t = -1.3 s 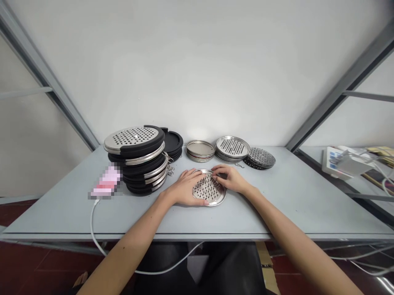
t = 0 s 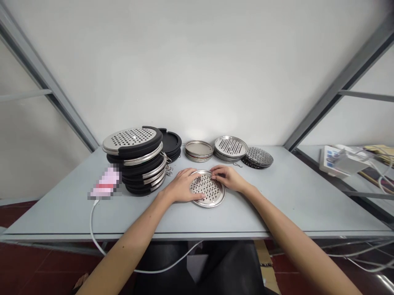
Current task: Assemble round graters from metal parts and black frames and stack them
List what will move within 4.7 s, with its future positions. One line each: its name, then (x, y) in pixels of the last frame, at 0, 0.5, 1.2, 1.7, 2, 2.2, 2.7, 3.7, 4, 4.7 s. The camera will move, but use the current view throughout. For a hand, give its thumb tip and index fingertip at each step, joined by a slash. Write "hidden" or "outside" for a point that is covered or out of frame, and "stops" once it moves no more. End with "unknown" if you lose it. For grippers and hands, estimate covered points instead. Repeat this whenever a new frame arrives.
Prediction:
round steel tray with toothed grater insert: (207, 189) (206, 184) (206, 180) (205, 181) (205, 184) (206, 183) (208, 184) (207, 183) (208, 184) (207, 191)
perforated steel grater lid: (231, 146) (231, 146) (231, 146) (231, 146) (231, 146) (231, 146) (230, 145) (241, 139) (231, 145) (207, 161)
left hand: (205, 199)/(204, 175) (201, 193)/(200, 171) (200, 187)/(199, 170) (199, 186)/(199, 170) (198, 188)/(199, 172) (198, 187)/(199, 171) (199, 187)/(199, 169) (198, 188)/(196, 166) (199, 183)/(196, 162) (198, 181)/(191, 151)
right hand: (213, 177)/(211, 180) (215, 175)/(213, 177) (217, 172)/(214, 173) (206, 158)/(203, 153) (197, 153)/(193, 148) (203, 150)/(201, 148) (231, 154)/(229, 156) (261, 138)/(255, 137) (256, 139)/(247, 139) (223, 153)/(221, 158)

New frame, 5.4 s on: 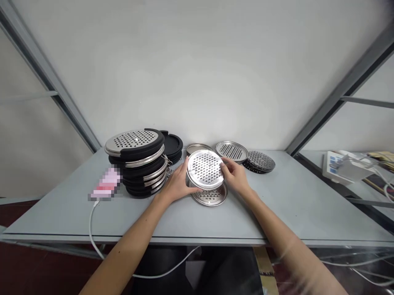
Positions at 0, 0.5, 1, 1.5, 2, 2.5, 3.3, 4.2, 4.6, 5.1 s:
round steel tray with toothed grater insert: (209, 194) (209, 194) (207, 199) (207, 200) hidden hidden hidden (209, 185) (208, 180) (207, 185)
perforated steel grater lid: (206, 170) (208, 181) (207, 185) (208, 186) (208, 185) (207, 183) (208, 180) (208, 177) stops
left hand: (202, 191)/(190, 155) (202, 203)/(196, 167) (203, 206)/(200, 171) (203, 208)/(199, 174) (201, 205)/(197, 171) (198, 199)/(199, 180) (199, 191)/(201, 179) (194, 184)/(199, 175) (193, 181)/(195, 172) (191, 183)/(198, 174)
right hand: (221, 164)/(219, 160) (223, 176)/(220, 169) (219, 179)/(218, 178) (220, 179)/(217, 179) (220, 178)/(218, 178) (220, 178)/(218, 180) (221, 177)/(215, 173) (218, 185)/(215, 175) (224, 179)/(221, 170) (219, 184)/(217, 176)

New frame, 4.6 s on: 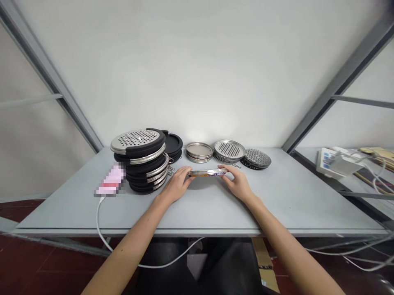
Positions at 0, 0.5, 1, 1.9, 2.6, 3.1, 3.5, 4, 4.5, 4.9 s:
perforated steel grater lid: (207, 171) (205, 172) (207, 172) (209, 172) (208, 171) (207, 169) (210, 161) (209, 169) (204, 177) (204, 172)
left hand: (193, 177)/(194, 170) (191, 179)/(198, 171) (194, 180)/(198, 170) (193, 178)/(198, 170) (194, 178)/(195, 168) (193, 175)/(195, 167) (191, 173)/(194, 166) (191, 175)/(195, 169) (202, 192)/(202, 174) (200, 185)/(199, 171)
right hand: (222, 175)/(219, 167) (217, 180)/(215, 172) (221, 176)/(218, 170) (221, 175)/(219, 167) (223, 174)/(221, 167) (222, 173)/(219, 166) (224, 171)/(224, 165) (224, 173)/(223, 166) (216, 189)/(211, 183) (214, 183)/(209, 176)

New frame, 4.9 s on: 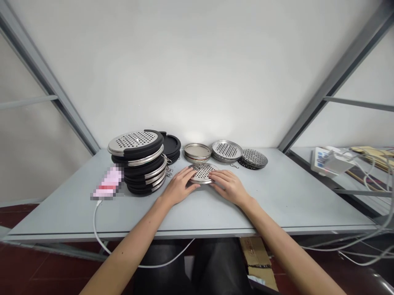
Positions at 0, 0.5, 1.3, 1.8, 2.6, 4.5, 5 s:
perforated steel grater lid: (203, 173) (202, 178) (203, 178) (208, 183) (213, 183) stops
left hand: (198, 186)/(197, 171) (200, 197)/(199, 175) (196, 183)/(198, 171) (199, 189)/(201, 177) (89, 105)/(107, 111) unknown
right hand: (213, 184)/(207, 177) (210, 189)/(207, 187) (200, 167)/(195, 163) (200, 158)/(196, 155) (210, 166)/(204, 163) (213, 168)/(209, 169) (213, 168)/(209, 170)

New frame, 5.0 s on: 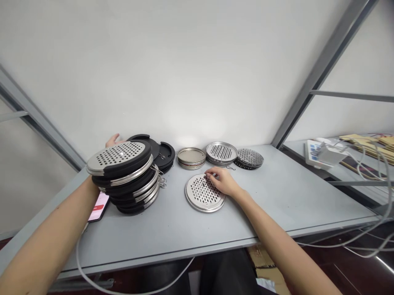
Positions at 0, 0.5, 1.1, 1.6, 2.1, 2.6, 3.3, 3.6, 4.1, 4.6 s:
perforated steel grater lid: (205, 193) (205, 193) (205, 193) (205, 193) (207, 196) (208, 193) (226, 180) (227, 181) (201, 186) (199, 189)
round black frame: hidden hidden (202, 173) (201, 181) (190, 181) (183, 180) (186, 191) stops
right hand: (208, 174)/(205, 176) (206, 177)/(203, 174) (229, 158)/(210, 163) (211, 169)/(207, 167) (206, 171)/(202, 173) (205, 201)/(203, 172) (216, 192)/(212, 178) (217, 189)/(209, 174) (207, 202)/(193, 195) (213, 178)/(211, 174)

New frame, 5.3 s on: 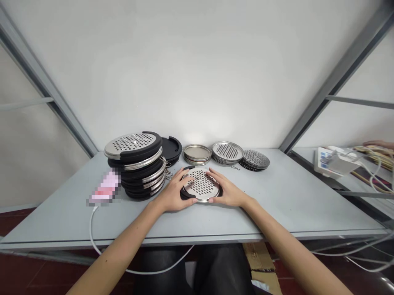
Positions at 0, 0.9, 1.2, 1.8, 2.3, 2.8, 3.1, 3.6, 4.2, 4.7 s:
left hand: (194, 202)/(196, 181) (194, 199)/(192, 170) (194, 199)/(192, 170) (194, 201)/(191, 172) (193, 203)/(194, 174) (195, 200)/(193, 174) (194, 202)/(194, 174) (194, 206)/(195, 182) (194, 204)/(197, 183) (195, 199)/(195, 179)
right hand: (209, 203)/(206, 172) (213, 197)/(211, 172) (211, 199)/(211, 171) (213, 201)/(210, 171) (214, 203)/(210, 173) (211, 198)/(210, 171) (210, 199)/(208, 174) (211, 200)/(208, 174) (211, 198)/(207, 174) (211, 193)/(209, 173)

